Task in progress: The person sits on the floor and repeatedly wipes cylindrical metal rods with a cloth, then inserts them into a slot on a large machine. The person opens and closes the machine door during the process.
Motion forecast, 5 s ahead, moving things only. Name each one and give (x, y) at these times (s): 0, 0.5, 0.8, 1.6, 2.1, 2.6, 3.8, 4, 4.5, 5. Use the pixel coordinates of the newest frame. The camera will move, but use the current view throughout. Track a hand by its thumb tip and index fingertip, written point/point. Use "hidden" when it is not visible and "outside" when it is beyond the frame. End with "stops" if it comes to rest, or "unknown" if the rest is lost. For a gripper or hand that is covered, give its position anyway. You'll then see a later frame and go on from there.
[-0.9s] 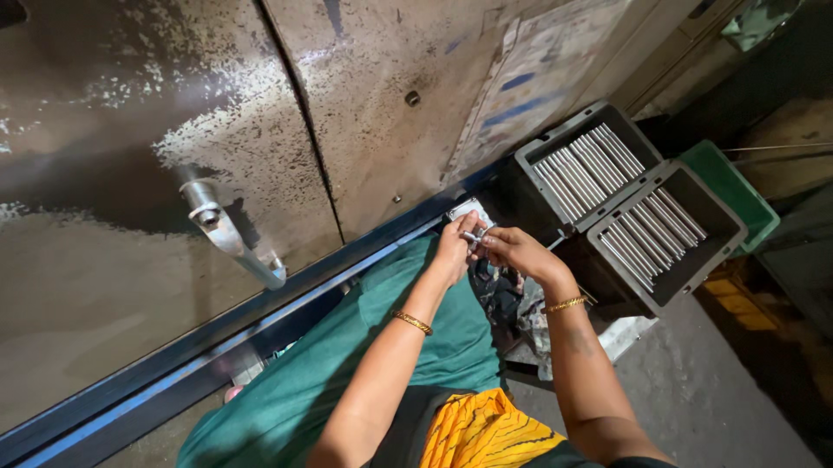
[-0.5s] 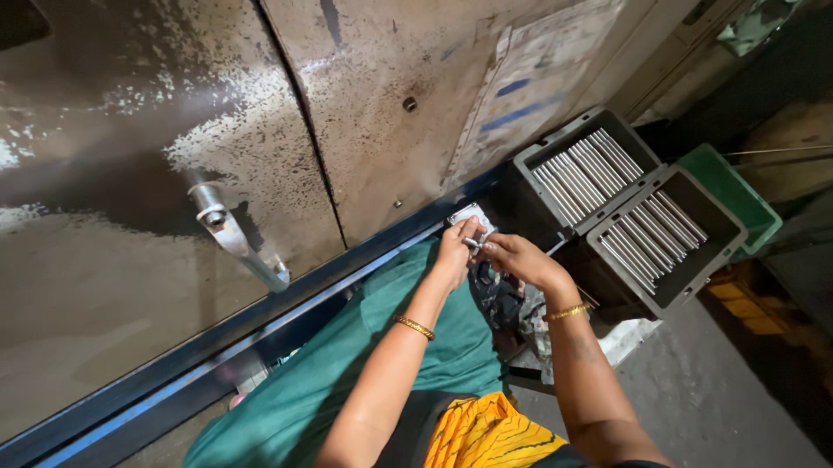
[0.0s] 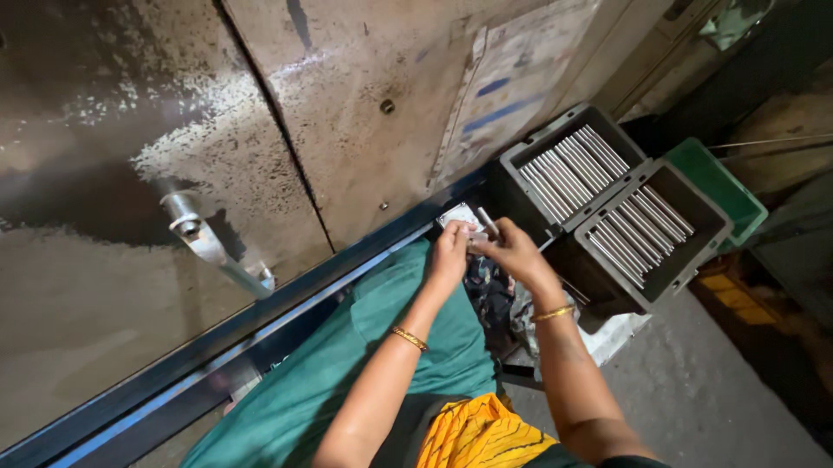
single steel rod: (488, 224) (494, 218) (507, 203) (546, 184) hidden hidden hidden hidden hidden hidden
dark patterned cloth rag: (505, 306) (505, 306) (505, 306) (505, 306) (505, 306) (529, 305) (486, 249) (478, 237) stops
left hand: (464, 225)/(472, 226) (477, 244)/(479, 223) (481, 245)/(486, 232) (482, 249)/(489, 242) (481, 249)/(488, 244) (484, 257)/(491, 254) (501, 267)/(513, 258) (540, 265)/(557, 255) (597, 277)/(614, 242) (593, 274)/(614, 243)
right hand: (478, 240)/(487, 234) (487, 232)/(494, 225) (508, 211)/(511, 204) (540, 172)/(557, 161) (537, 174)/(557, 159) (489, 319)/(504, 281) (590, 226)/(586, 218) (623, 237)/(652, 217) (619, 234)/(657, 204) (623, 231)/(652, 214)

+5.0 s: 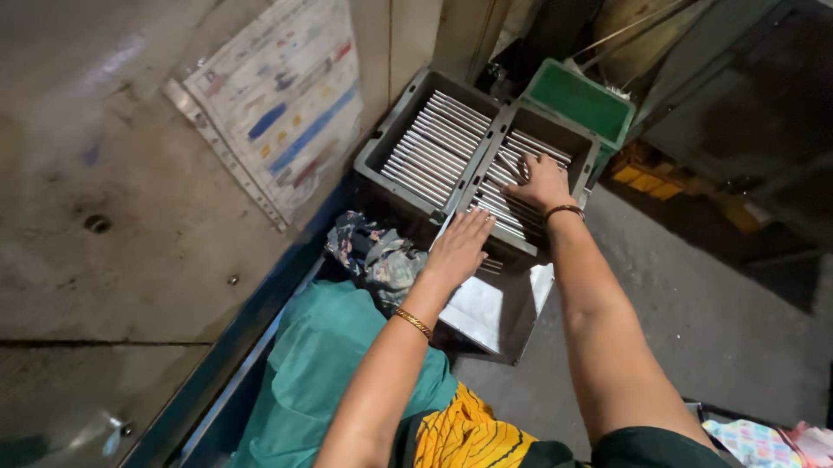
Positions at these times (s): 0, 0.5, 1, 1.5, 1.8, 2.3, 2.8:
bunch of steel rods: (522, 173) (506, 172) (501, 174) (493, 174) (495, 175) (501, 184) (442, 270)
left hand: (484, 253)/(490, 216) (478, 257)/(485, 215) (459, 270)/(467, 238) (424, 291)/(438, 279) (423, 295)/(437, 284) (423, 303)/(437, 293) (413, 288)/(416, 278)
right hand: (503, 192)/(524, 164) (499, 194)/(526, 170) (496, 196)/(517, 177) (492, 197)/(508, 180) (493, 199)/(509, 178) (489, 207)/(506, 176) (447, 288)/(451, 262)

